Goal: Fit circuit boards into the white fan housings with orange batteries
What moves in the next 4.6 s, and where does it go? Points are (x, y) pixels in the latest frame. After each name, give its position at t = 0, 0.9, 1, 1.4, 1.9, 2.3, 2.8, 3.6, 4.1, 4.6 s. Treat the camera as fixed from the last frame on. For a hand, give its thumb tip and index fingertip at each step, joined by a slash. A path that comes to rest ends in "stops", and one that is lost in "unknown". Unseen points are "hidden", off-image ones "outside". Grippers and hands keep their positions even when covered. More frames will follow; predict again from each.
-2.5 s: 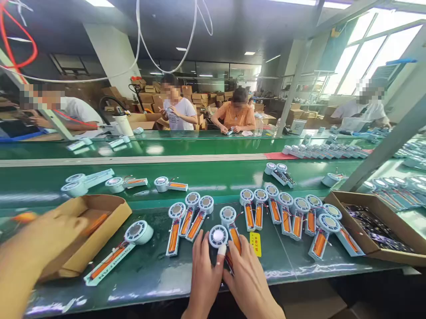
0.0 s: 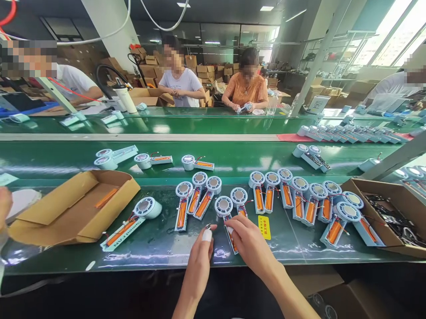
white fan housing with orange battery: (227, 219) (223, 232) (223, 232) (224, 233) (223, 231) (224, 231) (224, 231) (224, 232) (224, 230) (217, 236)
right hand: (234, 230)/(222, 224) (222, 241)/(213, 232) (221, 242)/(212, 233) (219, 245)/(211, 242) (222, 242)/(214, 243) (219, 241)/(216, 247) (220, 237)/(220, 247) (220, 236)/(216, 241) (225, 232)/(217, 230) (223, 251)/(209, 251)

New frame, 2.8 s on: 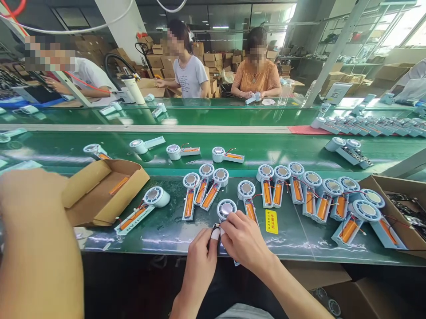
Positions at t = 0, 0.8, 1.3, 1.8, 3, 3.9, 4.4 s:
white fan housing with orange battery: (230, 222) (230, 223) (230, 222) (223, 227) stops
black circuit board: (214, 230) (215, 230) (217, 233) (205, 234) (209, 234) (208, 236) (206, 241)
left hand: (217, 231)/(219, 244) (210, 238)/(221, 238) (214, 235)/(221, 236) (205, 237)/(204, 219) (208, 239)/(215, 229) (202, 245)/(213, 223) (203, 241)/(213, 231)
right hand: (225, 228)/(225, 237) (226, 226)/(221, 232) (231, 224)/(223, 221) (228, 241)/(215, 241) (222, 226)/(218, 230) (238, 240)/(223, 246) (232, 235)/(220, 238)

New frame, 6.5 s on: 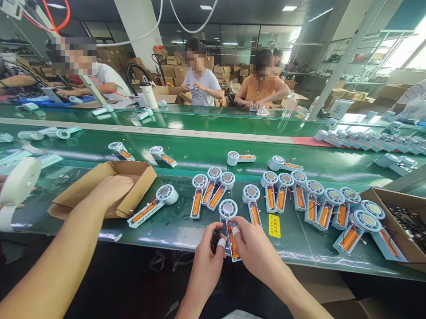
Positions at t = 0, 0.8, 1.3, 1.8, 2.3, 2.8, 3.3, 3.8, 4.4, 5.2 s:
right hand: (238, 229)/(230, 223) (242, 243)/(222, 235) (240, 243)/(232, 247) (236, 245)/(236, 249) (228, 248)/(231, 251) (230, 233)/(229, 238) (233, 224)/(228, 219) (233, 229)/(226, 229) (232, 232)/(225, 235) (230, 227)/(222, 231)

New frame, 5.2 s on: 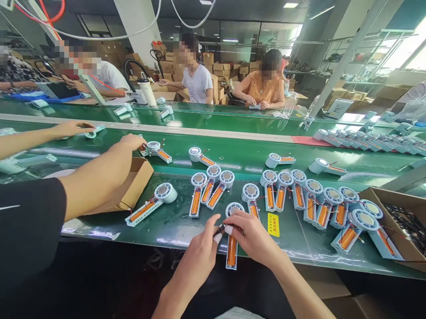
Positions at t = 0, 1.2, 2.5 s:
white fan housing with orange battery: (234, 229) (237, 239) (232, 232)
left hand: (212, 238)/(223, 217) (234, 226)/(244, 239) (226, 226)/(237, 224)
right hand: (229, 226)/(221, 229) (238, 260)/(237, 252) (235, 235)/(242, 262)

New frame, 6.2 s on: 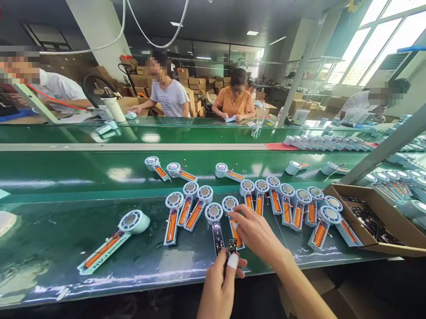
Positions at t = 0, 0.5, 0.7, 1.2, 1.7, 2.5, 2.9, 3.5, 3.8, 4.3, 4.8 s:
white fan housing with orange battery: (234, 218) (236, 233) (237, 242) (237, 242) (235, 242) (237, 240) (237, 241) (237, 240) (235, 242) stops
black circuit board: (231, 251) (209, 256) (218, 249) (220, 258) (216, 250) (219, 248) (223, 245) (224, 246) (221, 247) (216, 249) (218, 250)
left hand: (234, 254)/(239, 253) (213, 260)/(215, 255) (223, 252)/(222, 242) (221, 251)/(224, 247) (223, 248)/(217, 269) (224, 245)/(227, 257) (221, 252)/(227, 247) (222, 248)/(225, 261) (220, 251)/(226, 246) (216, 250)/(217, 238) (225, 245)/(228, 246)
right hand: (241, 222)/(228, 218) (237, 237)/(231, 239) (236, 241)/(231, 244) (239, 248)/(226, 249) (237, 245)/(228, 242) (240, 242)/(230, 243) (241, 244)/(235, 249) (236, 242)/(227, 244) (248, 240)/(241, 232) (230, 238)/(227, 237) (232, 246)/(223, 247)

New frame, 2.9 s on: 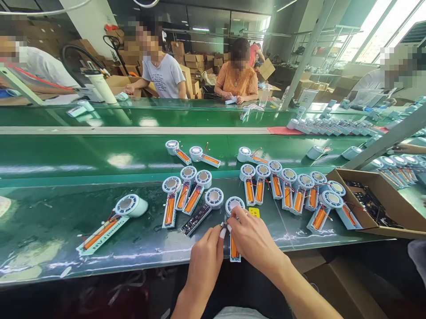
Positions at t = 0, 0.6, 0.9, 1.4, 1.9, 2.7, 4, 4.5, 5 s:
black circuit board: (222, 228) (222, 229) (219, 229) (214, 231) (216, 232) (214, 235) (217, 235) (216, 236) (222, 234)
left hand: (219, 235)/(225, 230) (220, 231)/(223, 243) (218, 234)/(224, 229) (214, 233)/(216, 221) (223, 228)/(226, 229) (220, 234)/(222, 224) (209, 247)/(230, 232) (219, 235)/(224, 228) (217, 244)/(225, 228)
right hand: (239, 227)/(233, 231) (234, 225)/(225, 227) (247, 223)/(239, 216) (228, 222)/(226, 220) (230, 229)/(221, 231) (229, 224)/(224, 229) (233, 222)/(232, 221) (231, 228)/(227, 230) (232, 228)/(228, 232)

